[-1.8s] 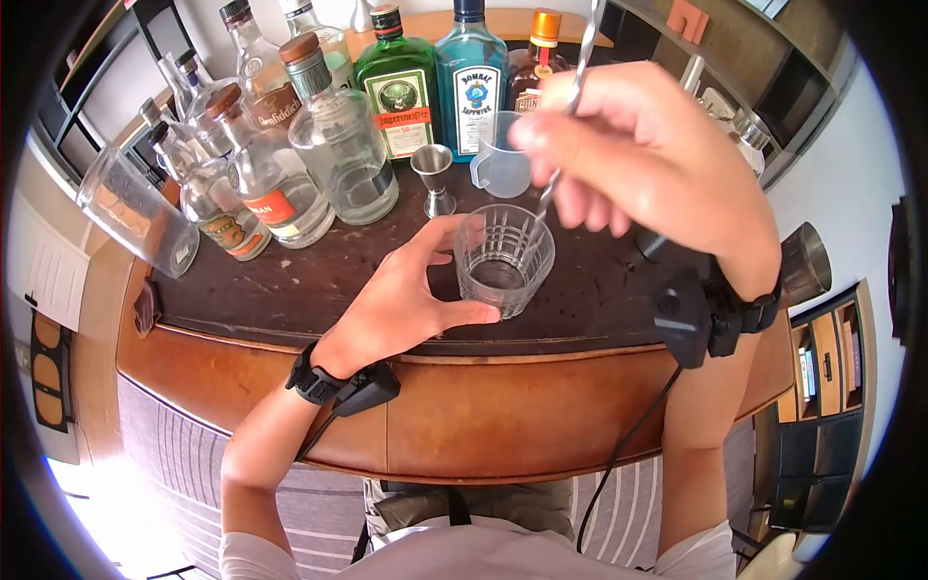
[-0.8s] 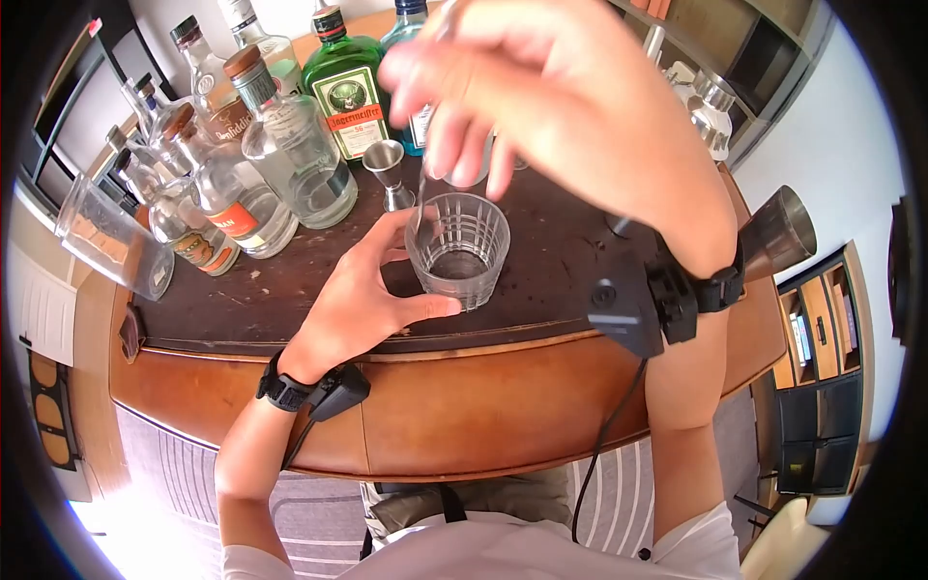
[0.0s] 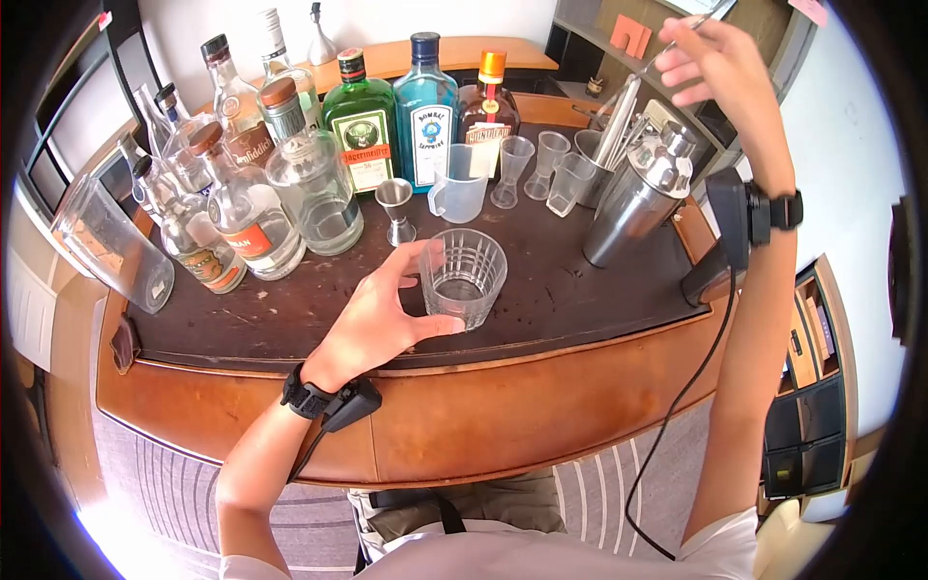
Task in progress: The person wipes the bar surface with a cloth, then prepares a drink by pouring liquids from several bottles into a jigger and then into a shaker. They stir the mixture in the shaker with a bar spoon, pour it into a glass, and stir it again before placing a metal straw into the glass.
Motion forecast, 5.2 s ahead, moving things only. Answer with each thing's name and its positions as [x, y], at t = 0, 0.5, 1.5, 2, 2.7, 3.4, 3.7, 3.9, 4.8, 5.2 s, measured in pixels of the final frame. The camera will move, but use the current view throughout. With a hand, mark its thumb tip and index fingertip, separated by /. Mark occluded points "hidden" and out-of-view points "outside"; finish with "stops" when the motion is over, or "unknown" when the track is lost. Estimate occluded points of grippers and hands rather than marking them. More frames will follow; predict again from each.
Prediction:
long twisted metal bar spoon: [664, 51] [638, 60] [592, 70] [604, 85] [576, 81] [575, 101] stops
right hand: [672, 19]/[664, 42] [628, 46]/[635, 66] [588, 79]/[594, 78] [589, 87]/[594, 91] [578, 66]/[581, 66] [545, 58]/[543, 93] [621, 94]/[613, 119] [636, 91]/[633, 113] [622, 202]/[674, 177] [600, 197]/[647, 170]

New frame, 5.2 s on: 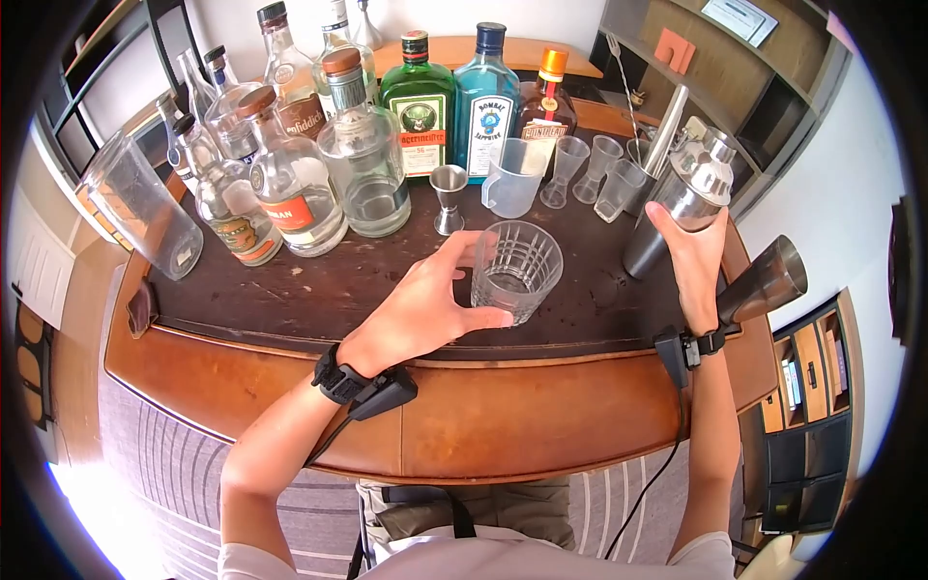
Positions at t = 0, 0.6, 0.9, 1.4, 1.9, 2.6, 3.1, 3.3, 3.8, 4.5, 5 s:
stainless steel cocktail shaker: [679, 206] [667, 169] [663, 174] [636, 190] [619, 215] [613, 222] stops
right hand: [653, 204]/[696, 182] [620, 203]/[688, 156] [628, 212]/[698, 156] [633, 224]/[668, 148] [625, 247]/[637, 174] [640, 247]/[631, 179] [647, 250]/[630, 182] stops

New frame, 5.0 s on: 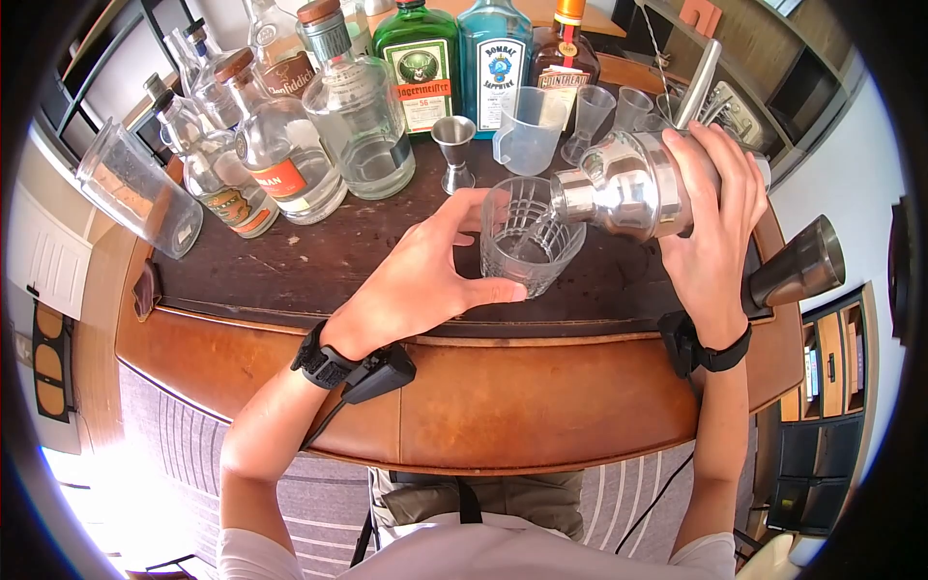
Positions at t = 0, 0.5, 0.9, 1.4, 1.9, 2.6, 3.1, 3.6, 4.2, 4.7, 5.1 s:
stainless steel cocktail shaker: [653, 184] [654, 184] [656, 182] [658, 182] [660, 182] [660, 182] [661, 182] [662, 181] [666, 179] [675, 172] [675, 169]

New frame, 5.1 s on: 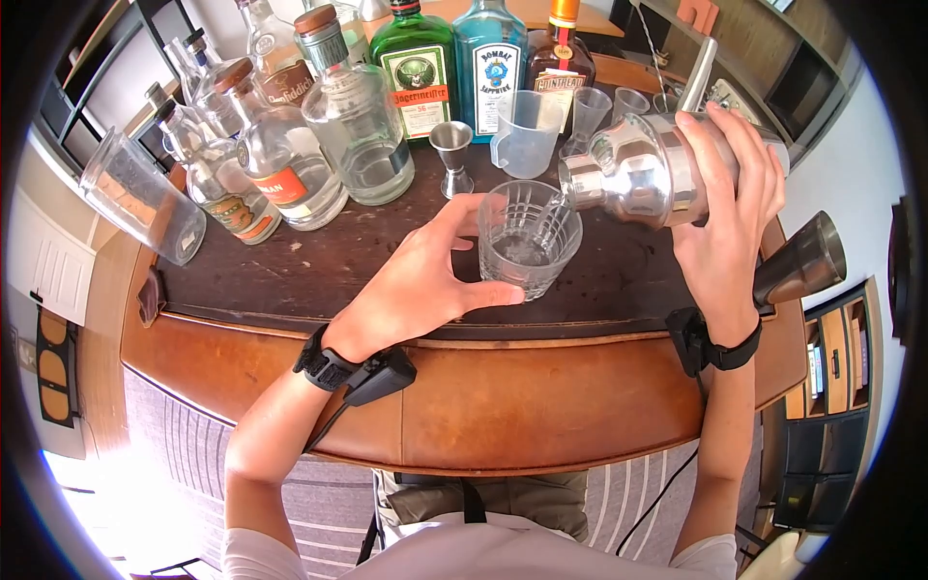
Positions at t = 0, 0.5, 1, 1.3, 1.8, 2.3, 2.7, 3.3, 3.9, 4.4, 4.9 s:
stainless steel cocktail shaker: [670, 170] [672, 164] [670, 168] [664, 169] [654, 177] [651, 174] [659, 178] [657, 181] [659, 159] [664, 146] [662, 149]
right hand: [708, 204]/[678, 120] [711, 201]/[681, 116] [703, 202]/[677, 120] [687, 197]/[676, 122] [682, 200]/[681, 123] [670, 194]/[676, 123] [671, 203]/[672, 131] [678, 209]/[656, 137] [695, 192]/[656, 116] [705, 180]/[661, 99] [698, 173]/[659, 103]

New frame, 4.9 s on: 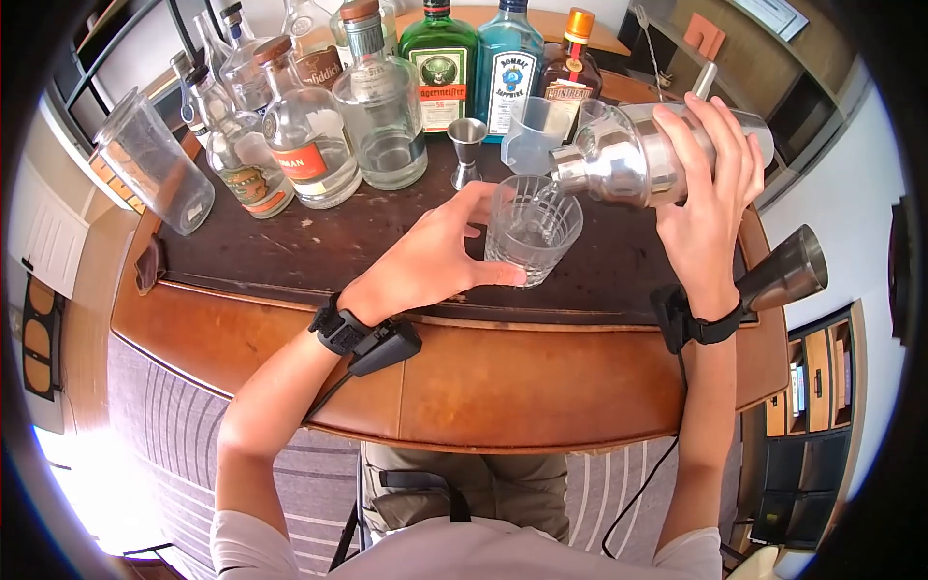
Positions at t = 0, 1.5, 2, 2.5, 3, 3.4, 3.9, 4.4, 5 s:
stainless steel cocktail shaker: [657, 154] [662, 162] [665, 150] [668, 141] [660, 134] [658, 123] [657, 106] [656, 93] [654, 95]
right hand: [688, 178]/[656, 113] [689, 185]/[658, 120] [693, 176]/[654, 108] [700, 168]/[650, 98] [693, 146]/[626, 95] [693, 138]/[620, 82] [697, 123]/[614, 70] [701, 114]/[608, 63] [692, 117]/[602, 73]

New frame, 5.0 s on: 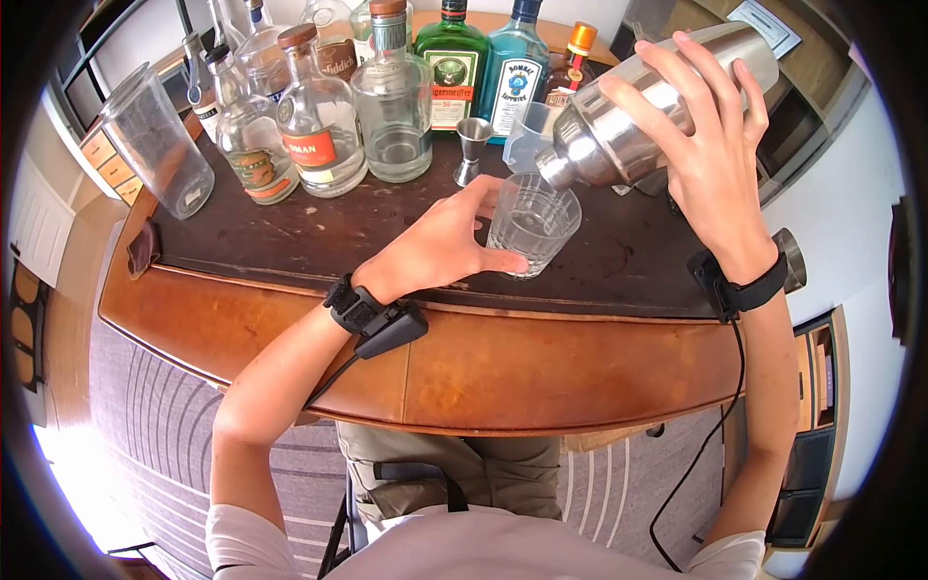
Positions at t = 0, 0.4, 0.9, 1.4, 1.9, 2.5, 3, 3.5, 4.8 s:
long twisted metal bar spoon: [650, 72] [650, 72] [650, 72] [650, 72] [650, 72] [650, 72] [650, 72] [650, 72] [743, 31]
stainless steel cocktail shaker: [654, 106] [647, 117] [651, 132] [654, 126] [640, 143] [657, 147] [644, 147] stops
right hand: [684, 126]/[610, 85] [673, 142]/[597, 100] [672, 159]/[603, 110] [666, 151]/[606, 107] [670, 164]/[634, 96] [622, 166]/[668, 132] [613, 161]/[658, 137] [749, 141]/[739, 133] [735, 25]/[727, 39]

